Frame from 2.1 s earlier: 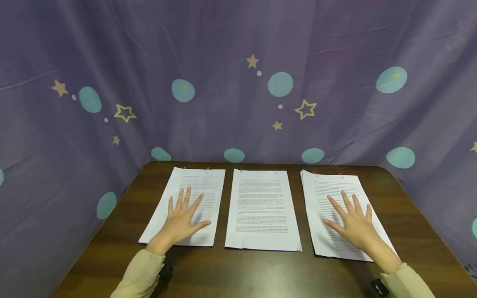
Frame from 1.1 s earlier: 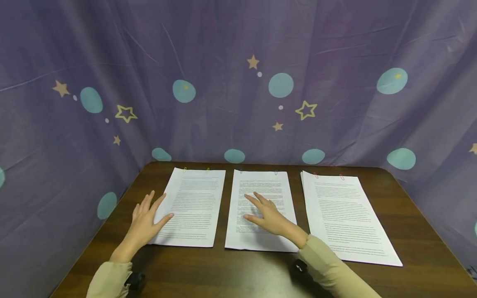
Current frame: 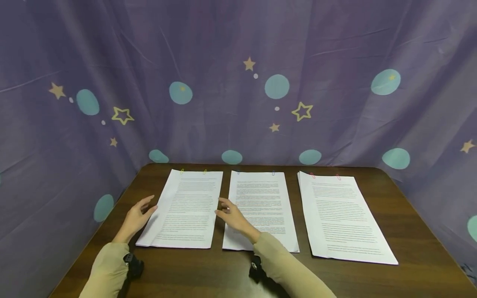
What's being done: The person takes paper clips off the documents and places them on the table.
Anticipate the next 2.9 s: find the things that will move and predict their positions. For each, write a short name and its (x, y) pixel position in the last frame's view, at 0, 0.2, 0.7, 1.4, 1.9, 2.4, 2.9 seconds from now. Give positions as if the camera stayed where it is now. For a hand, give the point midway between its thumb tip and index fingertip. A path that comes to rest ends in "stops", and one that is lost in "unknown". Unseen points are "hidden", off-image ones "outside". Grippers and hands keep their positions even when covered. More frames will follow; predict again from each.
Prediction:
printed paper stack with light text: (186, 208) (186, 208) (186, 208) (185, 210) (182, 203) (195, 204) (216, 203)
yellow paper clip: (205, 171) (205, 171) (205, 171) (202, 172) (200, 158) (211, 154) (227, 149)
yellow paper clip: (182, 171) (182, 171) (182, 171) (179, 170) (171, 155) (181, 152) (195, 150)
left hand: (149, 201) (150, 202) (152, 204) (151, 209) (150, 205) (160, 206) (179, 208)
right hand: (212, 205) (210, 206) (208, 209) (209, 209) (212, 206) (225, 202) (247, 199)

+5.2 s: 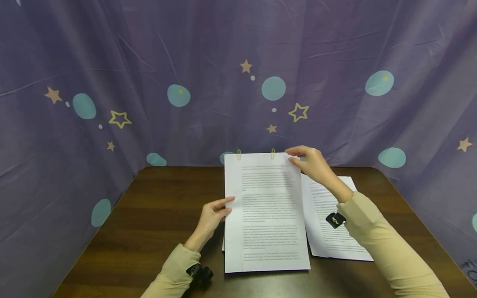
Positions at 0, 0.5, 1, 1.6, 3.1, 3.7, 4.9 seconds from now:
yellow paper clip: (273, 153) (276, 154) (277, 153) (281, 152) (348, 164) (370, 181) (378, 206)
right hand: (282, 156) (273, 150) (272, 150) (276, 148) (346, 159) (368, 177) (372, 204)

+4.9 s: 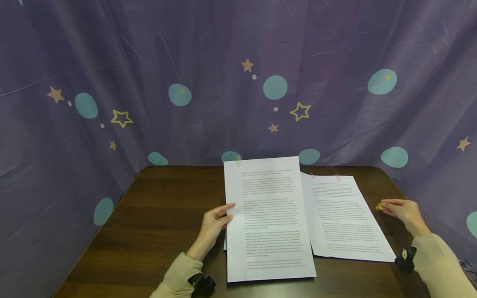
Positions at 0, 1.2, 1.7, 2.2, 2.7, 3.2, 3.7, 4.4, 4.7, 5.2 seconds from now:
yellow paper clip: (238, 161) (239, 161) (239, 161) (240, 161) (242, 161) (244, 162) (246, 163) (247, 163) (248, 162) (254, 159)
right hand: (374, 203) (381, 213) (356, 187) (313, 163) (276, 157) (250, 159) (242, 158) (241, 159) (242, 159) (250, 155)

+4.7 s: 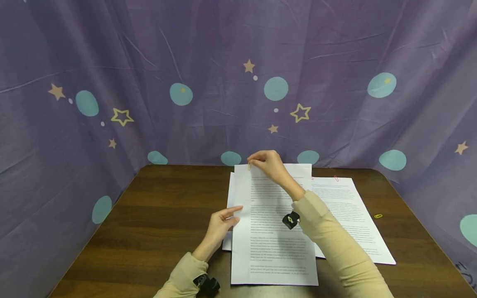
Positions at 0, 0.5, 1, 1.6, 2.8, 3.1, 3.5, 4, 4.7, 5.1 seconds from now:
printed paper stack with light text: (274, 222) (273, 222) (270, 222) (268, 222) (265, 219) (264, 218) (264, 214) stops
yellow paper clip: (250, 163) (256, 160) (269, 161) (289, 165) (339, 188) (353, 198) (368, 207) (377, 221) stops
left hand: (235, 213) (234, 214) (232, 214) (230, 214) (227, 212) (227, 211) stops
right hand: (244, 160) (251, 156) (264, 157) (284, 161) (337, 185) (350, 195) (364, 203) (377, 217) stops

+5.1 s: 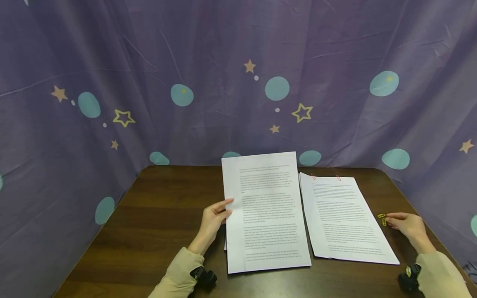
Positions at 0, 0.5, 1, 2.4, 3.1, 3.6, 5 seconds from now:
printed paper stack with light text: (265, 211) (265, 211) (265, 211) (249, 210) (225, 207) (210, 207) (195, 210)
left hand: (227, 205) (227, 205) (226, 205) (211, 203) (185, 196) (171, 196) (159, 198)
right hand: (382, 218) (353, 202) (325, 195) (279, 195) (255, 192) (240, 195) (221, 201)

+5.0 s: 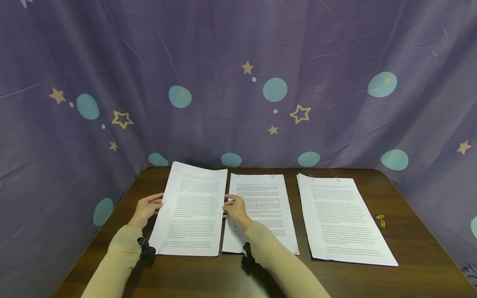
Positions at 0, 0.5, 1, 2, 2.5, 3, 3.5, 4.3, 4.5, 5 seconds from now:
left hand: (157, 198) (157, 201) (156, 199) (193, 193) (211, 199) (219, 201) (222, 202) stops
right hand: (218, 201) (217, 203) (217, 205) (241, 198) (257, 199) (272, 198) (277, 200) (280, 205) (282, 204) (286, 200)

